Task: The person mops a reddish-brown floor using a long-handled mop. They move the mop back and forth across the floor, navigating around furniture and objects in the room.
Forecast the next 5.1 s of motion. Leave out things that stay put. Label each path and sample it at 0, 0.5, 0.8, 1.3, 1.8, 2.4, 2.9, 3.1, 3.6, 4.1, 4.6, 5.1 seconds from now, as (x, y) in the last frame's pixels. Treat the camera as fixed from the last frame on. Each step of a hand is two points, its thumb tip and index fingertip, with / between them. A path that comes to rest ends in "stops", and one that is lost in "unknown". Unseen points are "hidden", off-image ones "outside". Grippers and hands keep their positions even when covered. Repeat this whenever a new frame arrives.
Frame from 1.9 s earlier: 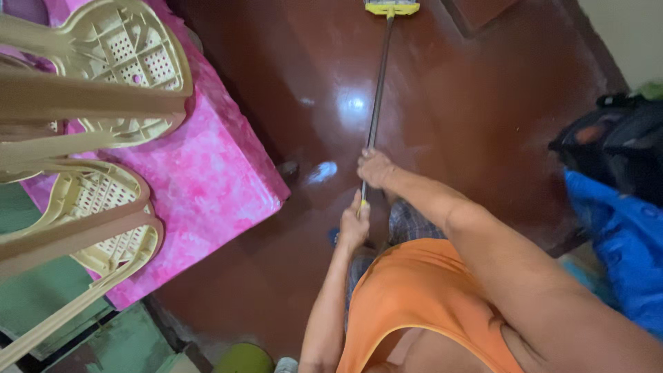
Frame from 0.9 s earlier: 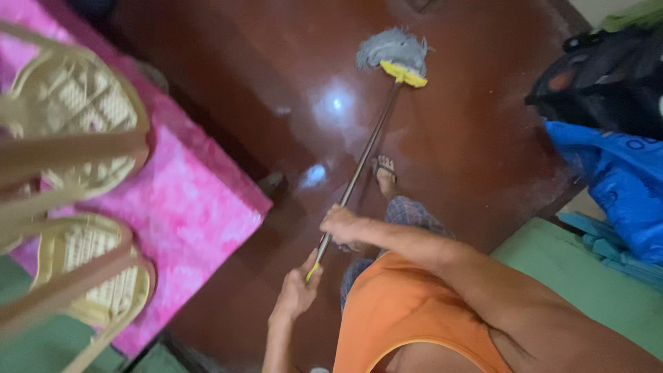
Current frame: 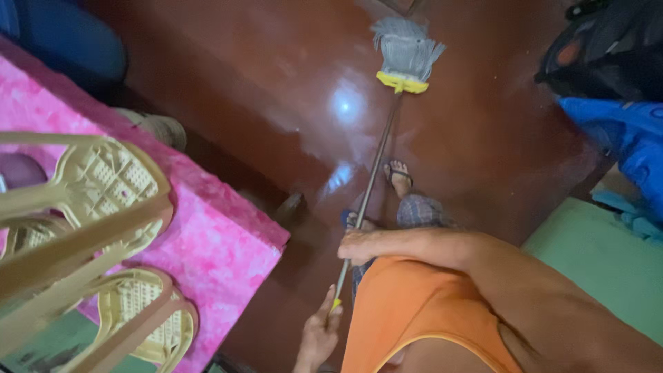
long-handled mop with gray strings and yellow clamp: (376, 166) (363, 177) (410, 100) (464, 31) (402, 154) (439, 134) (495, 86) (472, 100) (377, 192) (444, 118) (488, 42) (405, 133)
left hand: (337, 312)/(330, 288) (311, 303)/(309, 284) (356, 213)/(352, 197) (411, 139)/(407, 126) (332, 280)/(330, 261) (358, 229)/(359, 212) (420, 166)/(420, 151) (401, 189)/(401, 173) (301, 324)/(301, 299) (382, 239)/(378, 221) (427, 145)/(422, 129) (349, 279)/(344, 256)
right hand: (353, 269)/(353, 263) (335, 264)/(333, 256) (371, 188)/(365, 181) (421, 122)/(412, 117) (350, 260)/(352, 250) (368, 212)/(372, 210) (427, 149)/(424, 147) (413, 171)/(407, 160) (323, 295)/(327, 280) (392, 209)/(394, 208) (438, 126)/(438, 125) (363, 250)/(365, 247)

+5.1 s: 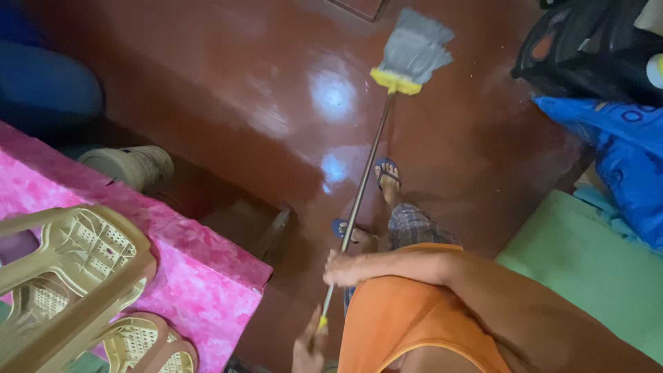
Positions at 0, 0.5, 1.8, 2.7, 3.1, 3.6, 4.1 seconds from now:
long-handled mop with gray strings and yellow clamp: (368, 169) (393, 120) (356, 270) (429, 220) (359, 302) (333, 349) (354, 296)
left hand: (322, 323)/(316, 302) (366, 261)/(359, 240) outside (386, 318)/(382, 297) outside outside outside
right hand: (338, 285)/(341, 282) (369, 221)/(373, 219) (320, 365)/(323, 348) (402, 267)/(402, 261) (348, 356)/(348, 354) outside (359, 348)/(358, 344)

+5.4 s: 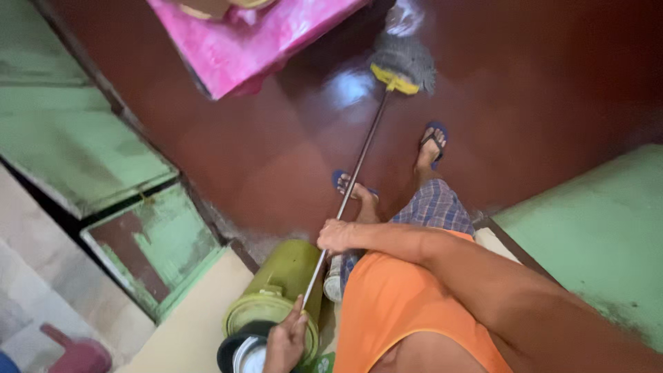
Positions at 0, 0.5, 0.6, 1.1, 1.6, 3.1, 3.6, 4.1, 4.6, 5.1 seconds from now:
long-handled mop with gray strings and yellow clamp: (357, 169) (426, 80) (420, 84) (365, 161) (462, 114) (460, 132) (636, 129) outside (525, 130) (465, 139)
left hand: (302, 319)/(298, 299) (392, 204)/(386, 187) (383, 212)/(378, 193) (273, 297)/(273, 276) (341, 189)/(348, 164) (322, 171)/(331, 155) (526, 165)/(526, 151) (578, 154)/(579, 140) (397, 183)/(400, 168) (347, 219)/(352, 203)
right hand: (333, 255)/(334, 247) (401, 150)/(398, 146) (397, 152)/(396, 150) (311, 246)/(316, 237) (370, 163)/(372, 159) (353, 168)/(364, 162) (524, 146)/(527, 150) (586, 150)/(598, 130) (418, 172)/(420, 172) (366, 200)/(371, 196)

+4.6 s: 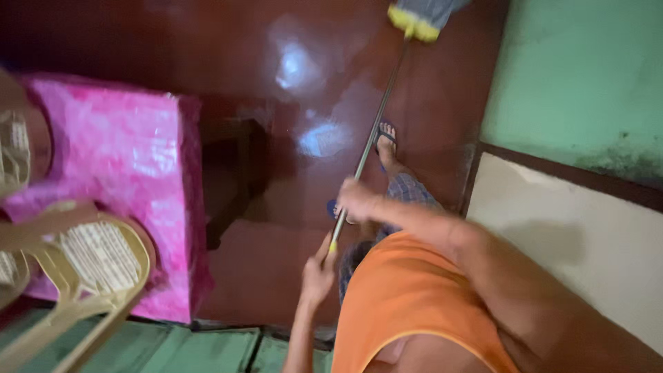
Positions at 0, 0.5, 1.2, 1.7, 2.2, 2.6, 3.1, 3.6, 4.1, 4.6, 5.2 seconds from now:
long-handled mop with gray strings and yellow clamp: (380, 114) (359, 154) outside (390, 81) (349, 201) (394, 139) (463, 54) (402, 158) (365, 227) (428, 155) (397, 187)
left hand: (332, 252)/(329, 235) (330, 306)/(324, 290) (399, 73)/(391, 61) (351, 205)/(345, 190) (291, 340)/(289, 323) (337, 269)/(334, 250) (413, 166)/(408, 150) (345, 278)/(343, 258) (300, 364)/(297, 346) (380, 272)/(376, 254) (357, 307)/(354, 288)
right hand: (352, 212)/(354, 210) (346, 262)/(346, 256) (407, 63)/(394, 45) (375, 177)/(375, 168) (314, 308)/(320, 292) (353, 231)/(354, 231) (420, 138)/(420, 128) (369, 239)/(369, 229) (325, 320)/(325, 313) (387, 229)/(391, 229) (377, 236)/(373, 232)

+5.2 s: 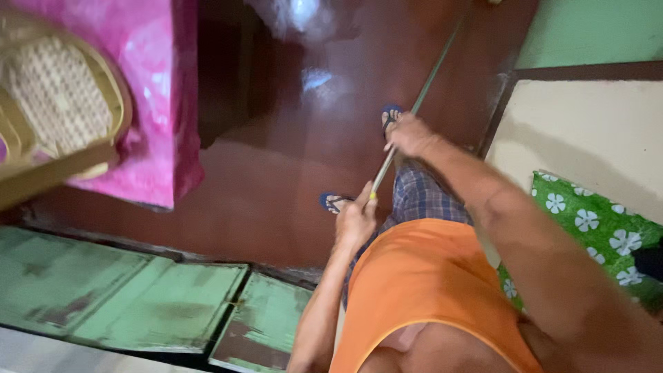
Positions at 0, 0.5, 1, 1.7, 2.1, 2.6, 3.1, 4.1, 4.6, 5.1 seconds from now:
long-handled mop with gray strings and yellow clamp: (433, 73) (312, 215) (336, 156) (318, 129) (283, 244) (288, 222) (286, 105) (280, 246) (284, 115) (259, 145)
left hand: (373, 204)/(369, 187) outside/(268, 363) (317, 306)/(311, 289) (315, 267)/(308, 251) outside (307, 369)/(301, 351) (315, 225)/(306, 212) outside (267, 243)/(264, 227) (235, 262)/(236, 246)
right hand: (395, 145)/(391, 143) (303, 301)/(303, 295) (339, 237)/(340, 236) (335, 196)/(334, 194) (316, 318)/(315, 317) (320, 285)/(316, 284) (326, 162)/(314, 153) (292, 327)/(295, 317) (295, 187)/(294, 184) (267, 210)/(268, 206)

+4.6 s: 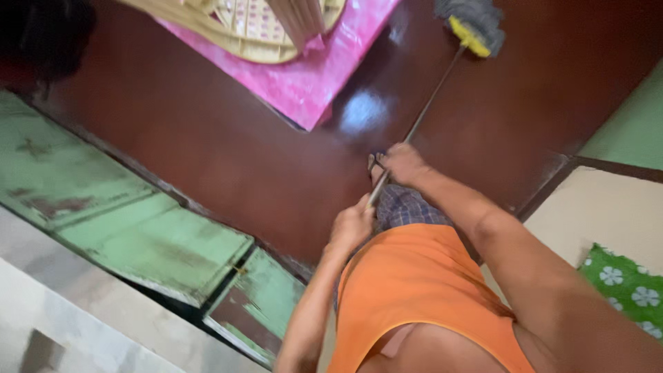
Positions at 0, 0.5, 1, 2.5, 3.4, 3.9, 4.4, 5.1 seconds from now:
long-handled mop with gray strings and yellow clamp: (432, 98) (389, 117) (289, 198) (284, 173) (450, 175) (471, 185) (321, 187) (402, 202)
left hand: (372, 209)/(369, 193) (320, 219)/(321, 204) (161, 302)/(167, 283) (125, 255)/(134, 234) (337, 189)/(347, 173) (373, 198)/(377, 186) (164, 212)/(183, 193) (278, 214)/(292, 202)
right hand: (389, 172)/(387, 169) (353, 183)/(354, 180) (200, 283)/(214, 271) (203, 222)/(213, 216) (358, 177)/(359, 166) (388, 190)/(390, 181) (194, 207)/(203, 202) (298, 205)/(300, 206)

